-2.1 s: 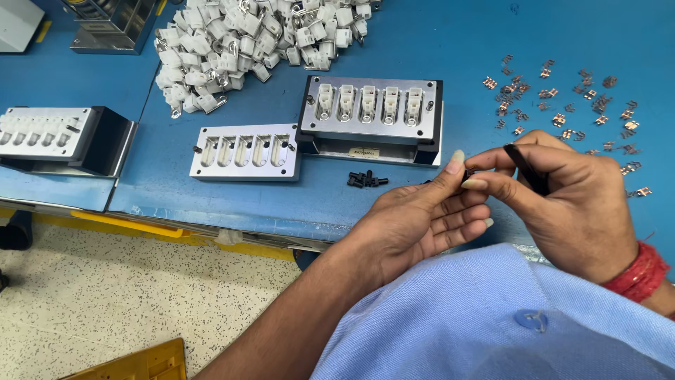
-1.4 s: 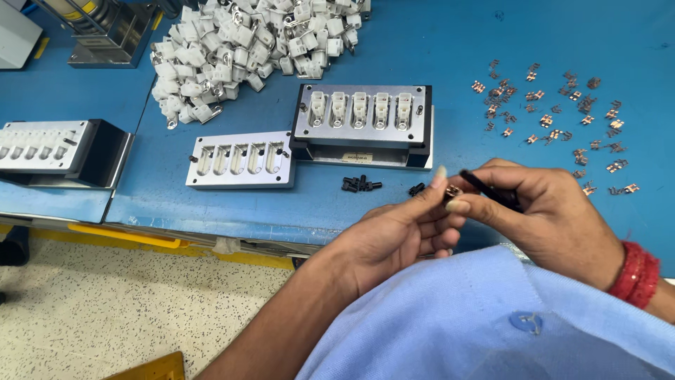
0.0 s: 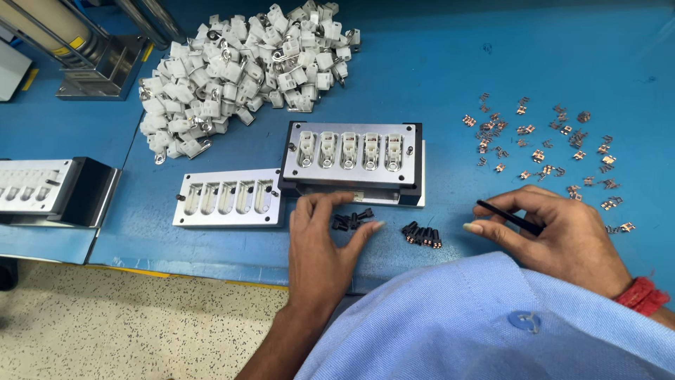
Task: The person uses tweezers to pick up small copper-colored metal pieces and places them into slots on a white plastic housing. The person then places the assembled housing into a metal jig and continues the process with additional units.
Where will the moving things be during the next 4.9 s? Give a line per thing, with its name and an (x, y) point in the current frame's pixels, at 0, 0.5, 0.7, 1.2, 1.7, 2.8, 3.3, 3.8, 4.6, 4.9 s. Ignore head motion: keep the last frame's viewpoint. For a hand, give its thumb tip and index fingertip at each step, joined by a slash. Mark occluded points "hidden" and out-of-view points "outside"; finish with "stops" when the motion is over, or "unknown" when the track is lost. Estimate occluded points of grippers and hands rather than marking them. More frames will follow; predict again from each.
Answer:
black tweezers: (509, 217) (522, 229) (505, 244) (565, 216) outside (527, 210) (551, 170) (572, 179) (576, 187) (595, 182)
small copper clip: hidden hidden hidden hidden hidden (495, 201) (455, 207) stops
left hand: (381, 228)/(349, 199) (367, 230)/(359, 215) (368, 231)/(358, 213) (364, 233)/(356, 218) stops
right hand: (473, 231)/(483, 218) (485, 257)/(499, 225) (473, 270)/(477, 235) (532, 219)/(542, 205) (662, 272)/(671, 260) (534, 232)/(545, 218) (559, 189)/(562, 165) (583, 195)/(584, 176) (591, 201)/(588, 184) (597, 193)/(592, 177)

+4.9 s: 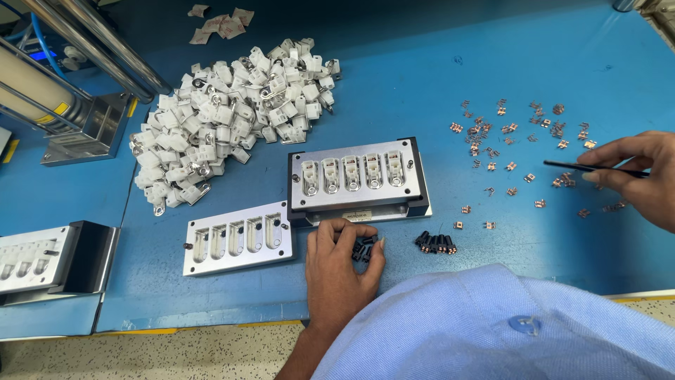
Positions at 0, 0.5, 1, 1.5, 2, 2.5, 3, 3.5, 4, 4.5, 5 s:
black tweezers: (585, 168) (599, 187) (592, 237) (599, 213) (627, 227) (652, 224) (638, 202) (603, 190) (522, 152) (509, 142) (512, 124)
right hand: (590, 177)/(581, 163) (609, 198)/(600, 182) (602, 248)/(596, 231) (595, 223)/(594, 205) (637, 239)/(632, 229) (635, 243)/(639, 234) (640, 220)/(646, 217) (611, 208)/(621, 195) (528, 161)/(529, 147) (523, 156)/(524, 140) (522, 136)/(523, 120)

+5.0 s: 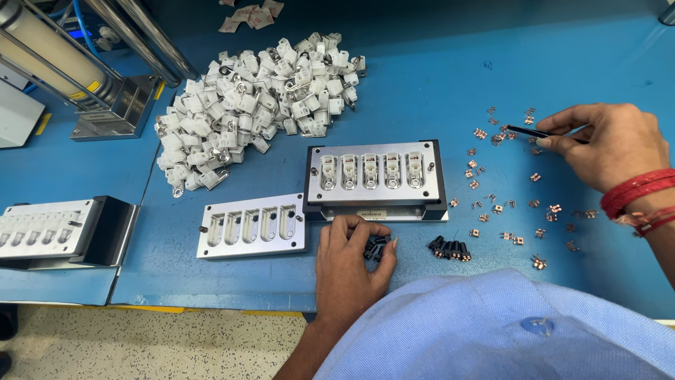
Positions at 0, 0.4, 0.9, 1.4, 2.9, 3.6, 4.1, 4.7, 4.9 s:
black tweezers: (538, 134) (562, 130) (546, 117) (554, 163) (619, 163) (616, 184) (552, 166) (585, 161) (646, 192)
small copper clip: hidden hidden hidden hidden (562, 179) (499, 195) (492, 215) hidden hidden
small copper clip: hidden hidden hidden hidden hidden hidden (518, 170) (538, 173) (593, 192)
left hand: (394, 248)/(384, 238) (395, 248)/(384, 237) (398, 246)/(385, 234) (396, 244)/(384, 235) (575, 198)/(565, 157) (506, 200)/(497, 193) (491, 222)/(488, 217) (484, 214)/(486, 211) (514, 161)/(519, 155)
right hand: (547, 147)/(550, 131) (564, 140)/(549, 131) (556, 122)/(543, 115) (535, 196)/(531, 171) (587, 183)/(570, 179) (577, 190)/(585, 185) (517, 185)/(537, 171) (547, 177)/(559, 169) (597, 197)/(607, 194)

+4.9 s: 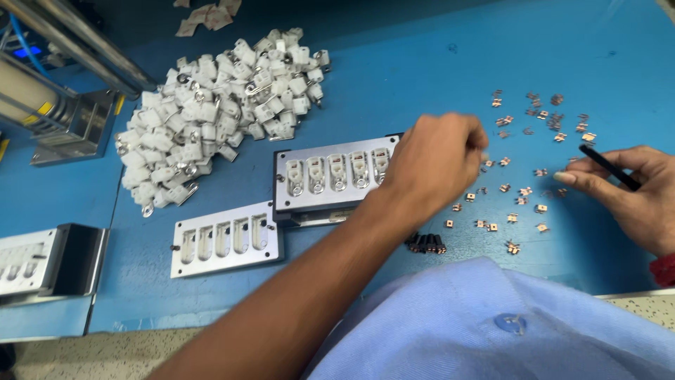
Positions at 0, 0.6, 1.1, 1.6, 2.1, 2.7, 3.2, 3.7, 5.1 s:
black tweezers: (610, 168) (624, 203) (612, 207) (606, 219) (605, 223) (607, 225) (610, 225) (596, 218) (529, 133)
small copper clip: (558, 174) (574, 202) (571, 201) (557, 213) stops
left hand: (476, 153)/(480, 145) (471, 152)/(472, 145) (464, 158)/(461, 158) (512, 142)/(512, 140) (441, 133)/(420, 133) (461, 135)/(434, 130) (447, 147)/(425, 138) (495, 138)/(483, 130) (439, 147)/(438, 145)
right hand: (563, 177)/(574, 172) (582, 213)/(592, 204) (576, 214)/(586, 202) (566, 228)/(577, 216) (568, 220)/(580, 212) (571, 217)/(588, 209) (572, 217)/(589, 209) (563, 216)/(583, 212) (497, 142)/(513, 130)

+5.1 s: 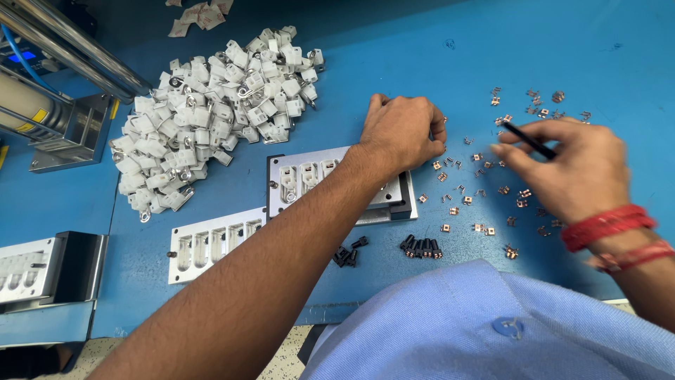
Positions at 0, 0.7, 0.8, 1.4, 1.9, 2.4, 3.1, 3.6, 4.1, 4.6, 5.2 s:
black tweezers: (528, 140) (639, 219) (640, 218) (641, 217) (633, 217) (635, 212) (652, 187) (630, 156) (633, 149) (620, 131) (604, 103)
left hand: (436, 153)/(434, 152) (427, 161)/(424, 156) (423, 161)/(421, 158) (424, 143)/(425, 139) (466, 129)/(449, 127) (495, 132)/(477, 128) (576, 173)/(593, 164) (485, 203)/(494, 196) (350, 294)/(347, 302) (357, 289)/(349, 305) (352, 282)/(351, 297)
right hand: (495, 150)/(512, 137) (603, 208)/(622, 214) (604, 206)/(622, 214) (604, 206)/(620, 213) (599, 206)/(616, 209) (607, 207)/(629, 204) (635, 198)/(625, 188) (632, 167)/(627, 149) (629, 152)/(620, 144) (631, 140)/(622, 133) (607, 104)/(605, 102)

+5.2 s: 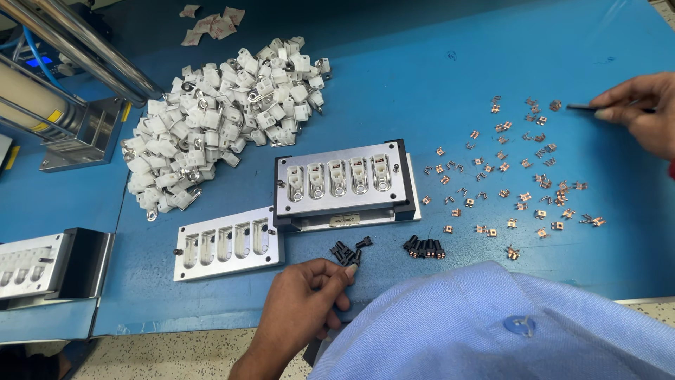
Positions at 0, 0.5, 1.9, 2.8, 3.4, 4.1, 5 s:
black tweezers: (596, 108) (609, 104) (602, 116) (601, 130) (648, 183) (626, 168) (600, 162)
right hand: (599, 108)/(597, 106) (601, 108)/(593, 102) (590, 114)/(579, 110) (606, 128)/(596, 122) (632, 191)/(624, 183) (646, 174)/(635, 170) (614, 181)/(621, 168)

